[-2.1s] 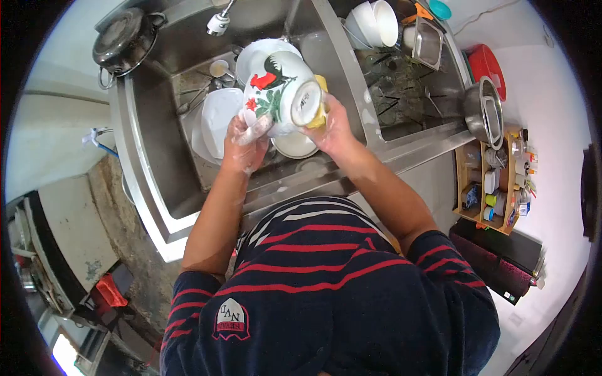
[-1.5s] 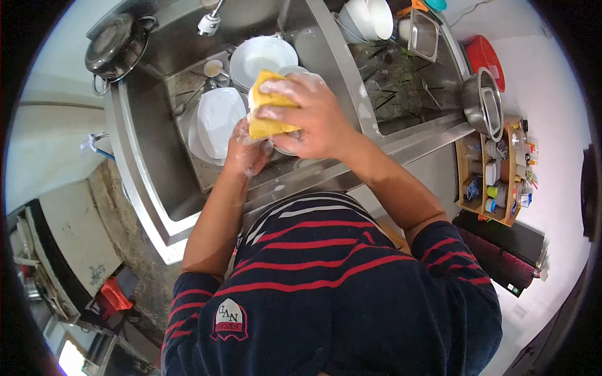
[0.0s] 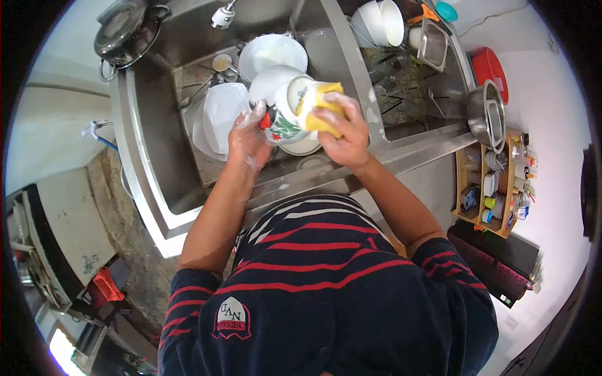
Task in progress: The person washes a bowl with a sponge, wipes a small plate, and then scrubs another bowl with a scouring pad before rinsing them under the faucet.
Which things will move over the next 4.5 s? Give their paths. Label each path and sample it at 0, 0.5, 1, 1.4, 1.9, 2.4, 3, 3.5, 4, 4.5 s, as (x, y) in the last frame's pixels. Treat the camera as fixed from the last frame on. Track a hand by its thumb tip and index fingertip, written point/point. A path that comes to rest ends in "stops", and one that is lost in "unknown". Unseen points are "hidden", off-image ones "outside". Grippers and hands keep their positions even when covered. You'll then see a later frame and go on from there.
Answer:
white bowl with rooster pattern: (282, 103) (279, 103) (282, 106) (271, 95) (291, 102) (283, 105) (268, 107) (267, 98) (274, 93) (280, 95)
yellow sponge: (322, 108) (301, 110) (323, 89) (283, 118) (313, 75) (322, 79) (305, 82) (277, 140) (276, 131) (263, 87)
left hand: (261, 101)/(264, 93) (267, 102)/(268, 95) (263, 101)/(265, 91) (259, 99)/(257, 93) (280, 110)/(281, 99) (251, 98)/(257, 91) (225, 93)/(249, 85) (219, 91)/(253, 81) (242, 101)/(255, 92) (244, 95)/(258, 90)
right hand: (320, 127)/(310, 112) (301, 132)/(293, 120) (322, 88)/(320, 77) (285, 127)/(286, 110) (311, 86)/(308, 64) (323, 67)/(314, 62) (292, 106)/(288, 81) (278, 144)/(266, 120) (280, 142)/(264, 119) (276, 96)/(264, 79)

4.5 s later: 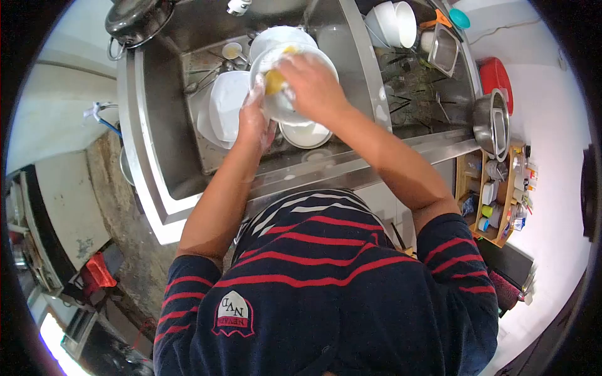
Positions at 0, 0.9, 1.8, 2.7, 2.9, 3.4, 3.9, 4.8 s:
white bowl with rooster pattern: (293, 85) (281, 88) (309, 122) stops
yellow sponge: (277, 75) (300, 115) (370, 98) (411, 81) stops
left hand: (256, 81)/(269, 78) (251, 78)/(254, 79) (283, 115)/(279, 108) (350, 22)/(340, 22) (289, 104)/(276, 96) (286, 108)/(276, 106) (289, 141)/(287, 119) (298, 148)/(292, 126)
right hand: (289, 85)/(278, 66) (301, 123)/(297, 106) (370, 101)/(375, 87) (416, 76)/(411, 72) (411, 76)/(407, 72) (412, 74)/(409, 70) stops

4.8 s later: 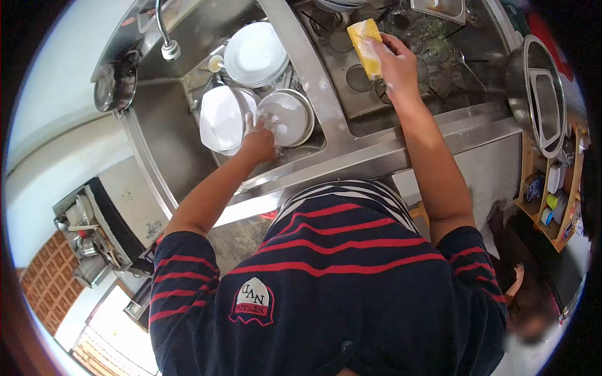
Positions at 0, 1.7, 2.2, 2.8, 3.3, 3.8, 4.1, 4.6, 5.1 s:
yellow sponge: (367, 47) (365, 48) (364, 50) (363, 50) (359, 52) (343, 58) (334, 59) (330, 63) (319, 81)
left hand: (276, 150)/(271, 127) (264, 149)/(260, 144) (301, 105)/(306, 106) (268, 144)/(269, 123) (263, 125)/(268, 102) outside outside outside (233, 1)/(234, 3)
right hand: (371, 36)/(372, 33) (366, 37)/(368, 33) (365, 38)/(368, 34) (365, 38)/(368, 34) (367, 40)/(368, 36) (358, 44)/(360, 38) (361, 43)/(364, 35) (357, 46)/(359, 39) (326, 67)/(326, 49)

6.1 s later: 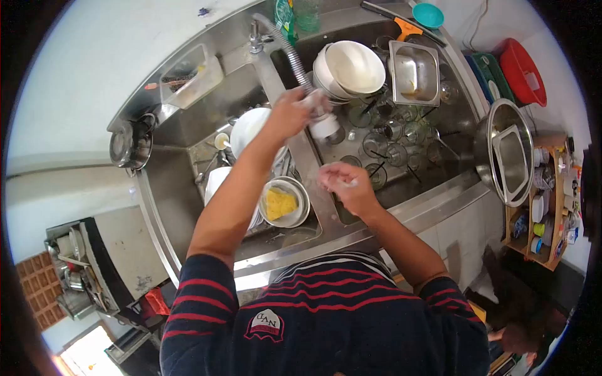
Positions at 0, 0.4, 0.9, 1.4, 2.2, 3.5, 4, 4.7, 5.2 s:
flexible metal faucet with white nozzle: (321, 120) (361, 71) (357, 87) stops
plain white bowl: (356, 68) (356, 68) (356, 68) (356, 68) (356, 68) (355, 69) (356, 70) (358, 76) (369, 111)
left hand: (321, 91)/(321, 101) (358, 57)/(348, 63) (280, 45)/(273, 41) (266, 25)/(269, 27) (270, 33)/(271, 31) (310, 37)/(306, 38) (349, 40)/(343, 42) (339, 74)/(327, 67) (348, 111)/(350, 108)
right hand: (325, 174)/(321, 169) (351, 142)/(346, 139) (341, 148)/(337, 145) (340, 151)/(339, 148) (359, 132)/(354, 133) (368, 82)/(369, 85) (375, 80)/(378, 80) (369, 93)/(373, 90) (381, 132)/(389, 124)

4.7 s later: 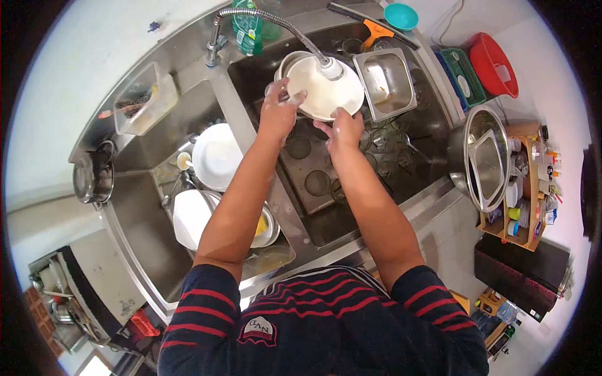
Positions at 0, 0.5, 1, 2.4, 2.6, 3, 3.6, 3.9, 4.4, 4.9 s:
plain white bowl: (325, 89) (336, 127) (334, 116) (351, 137) (337, 131) (344, 132) (336, 132) (333, 133) (336, 138) (332, 140)
dark gray scouring pad: (134, 106) (134, 106) (134, 106) (121, 95) (175, 84) (344, 108) (339, 128) (336, 115) (325, 148) (331, 157)
left hand: (303, 89)/(290, 80) (313, 129)/(316, 123) (311, 124)/(316, 118) (336, 124)/(326, 111) (320, 133)/(318, 117) (319, 131)/(323, 124) (317, 128)/(319, 124) (314, 127)/(317, 126) (321, 134)/(318, 121) (318, 134)/(316, 123)
right hand: (336, 107)/(340, 102) (350, 150)/(358, 139) (360, 142)/(367, 126) (113, 92)/(121, 82) (161, 91)/(180, 70) (337, 118)/(345, 110) (345, 140)/(347, 135) (340, 132)/(341, 125) (335, 154)/(339, 152) (341, 161)/(338, 157)

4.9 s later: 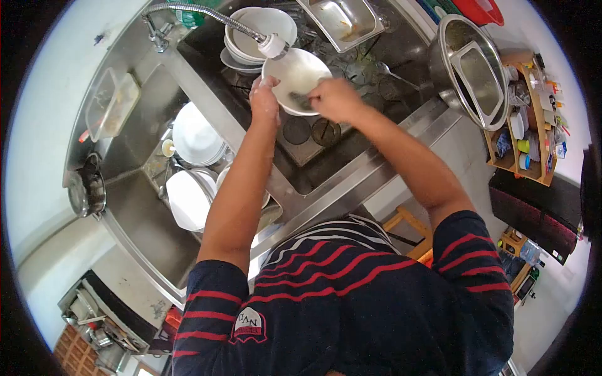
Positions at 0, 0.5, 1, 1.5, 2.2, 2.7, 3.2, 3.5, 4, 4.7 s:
plain white bowl: (297, 82) (305, 82) (303, 78) (296, 85) (300, 88) (310, 97) (303, 90) (313, 95) (317, 90) (301, 93)
dark gray scouring pad: (301, 100) (304, 96) (307, 92) (302, 97) (306, 99) (285, 99) (295, 108) (316, 115) (301, 102) (276, 82)
left hand: (278, 79)/(276, 70) (277, 71)/(282, 70) (283, 76)/(287, 75) (276, 78)/(284, 80) (273, 83)/(280, 84) (280, 84)/(288, 87) (275, 84)/(281, 88) (279, 78)/(293, 81) (267, 64)/(285, 69) (254, 76)/(278, 89)
right hand: (310, 100)/(307, 97) (316, 115)/(306, 97) (314, 113)/(307, 101) (310, 122)/(303, 108) (315, 120)/(308, 108) (295, 100)/(290, 95) (294, 110)/(287, 106) (318, 133)/(314, 116) (340, 67)/(328, 59) (292, 91)/(284, 79)

